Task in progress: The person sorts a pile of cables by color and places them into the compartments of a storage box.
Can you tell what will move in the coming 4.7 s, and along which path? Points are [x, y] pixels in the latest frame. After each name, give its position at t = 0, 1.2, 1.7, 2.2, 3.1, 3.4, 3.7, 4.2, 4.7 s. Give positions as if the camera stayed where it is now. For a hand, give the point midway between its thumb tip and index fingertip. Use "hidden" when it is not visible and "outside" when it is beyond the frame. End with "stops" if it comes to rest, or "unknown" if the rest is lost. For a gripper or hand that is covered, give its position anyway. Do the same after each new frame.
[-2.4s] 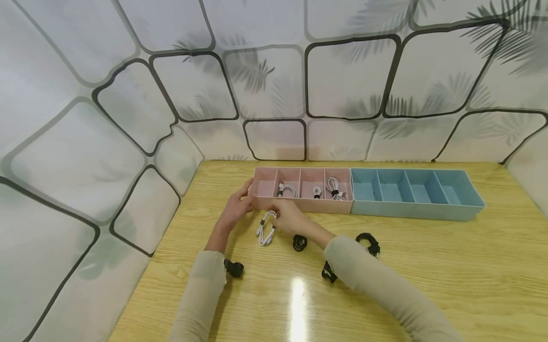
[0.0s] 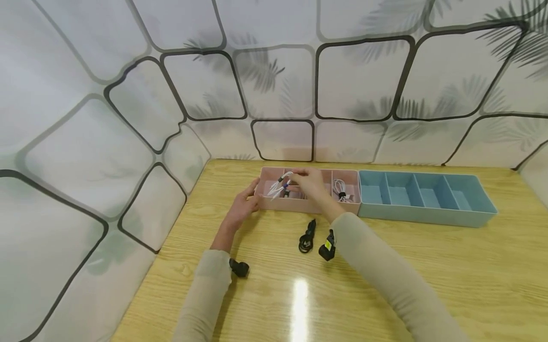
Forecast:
right hand: [290, 173] [283, 173] [285, 174] [287, 173] [302, 174] [313, 174] [328, 174] [351, 183] [375, 199]

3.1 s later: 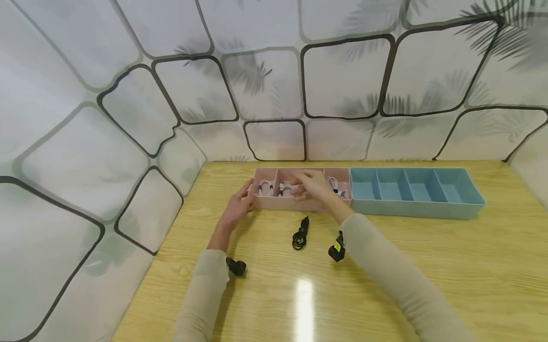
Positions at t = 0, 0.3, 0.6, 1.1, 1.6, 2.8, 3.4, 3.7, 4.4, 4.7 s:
black ring-coiled cable: hidden hidden [366, 242] [366, 242] [366, 242] [366, 242] [368, 241] [370, 239] [370, 231] [370, 227]
right hand: [293, 173] [304, 172] [319, 172] [340, 179] [363, 195] [364, 230] [364, 235] [366, 233] [368, 224] [371, 222]

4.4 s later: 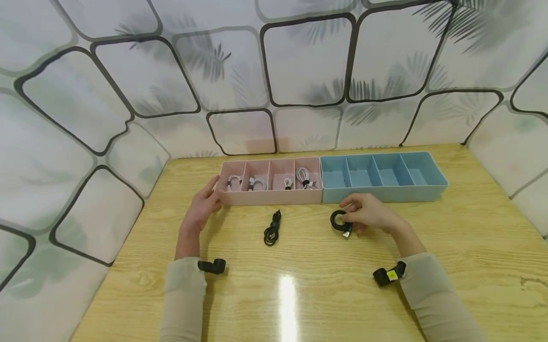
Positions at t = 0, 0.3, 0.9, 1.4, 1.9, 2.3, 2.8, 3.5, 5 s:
black ring-coiled cable: [341, 221] [341, 217] [345, 203] [347, 188] [350, 171] [349, 169] [346, 168] [343, 170] [328, 180]
right hand: [339, 214] [342, 212] [349, 200] [354, 189] [356, 170] [354, 166] [351, 164] [348, 163] [347, 162]

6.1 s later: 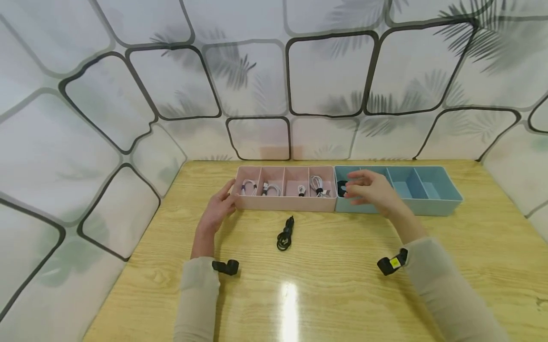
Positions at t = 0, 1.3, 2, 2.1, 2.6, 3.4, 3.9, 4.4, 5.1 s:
right hand: [346, 181] [296, 221] [285, 223] [285, 224] [286, 225] [283, 224] [277, 225] [282, 236] [283, 228]

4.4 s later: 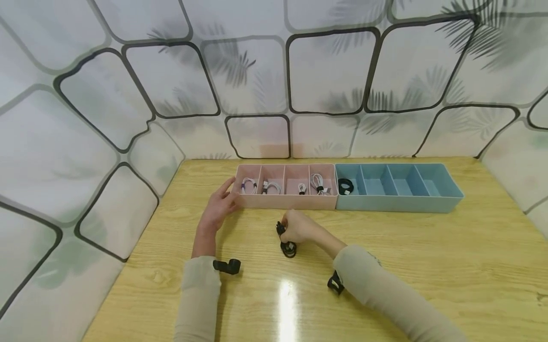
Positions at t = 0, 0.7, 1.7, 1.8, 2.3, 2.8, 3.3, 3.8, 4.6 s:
black elongated bundled cable: [286, 239] [291, 236] [313, 205] [315, 203] [331, 192] [352, 183] [377, 177] [390, 173] [394, 176]
right hand: [283, 235] [284, 227] [310, 194] [314, 192] [332, 182] [353, 172] [378, 168] [396, 165] [393, 172]

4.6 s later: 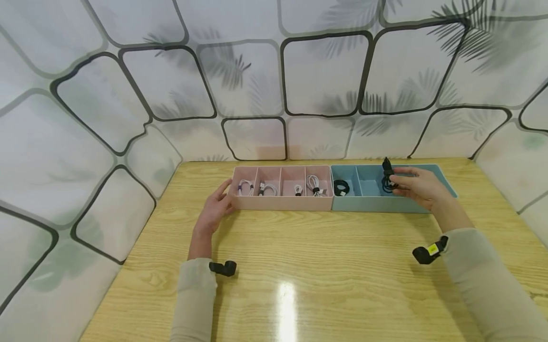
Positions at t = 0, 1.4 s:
black elongated bundled cable: [388, 177] [377, 187]

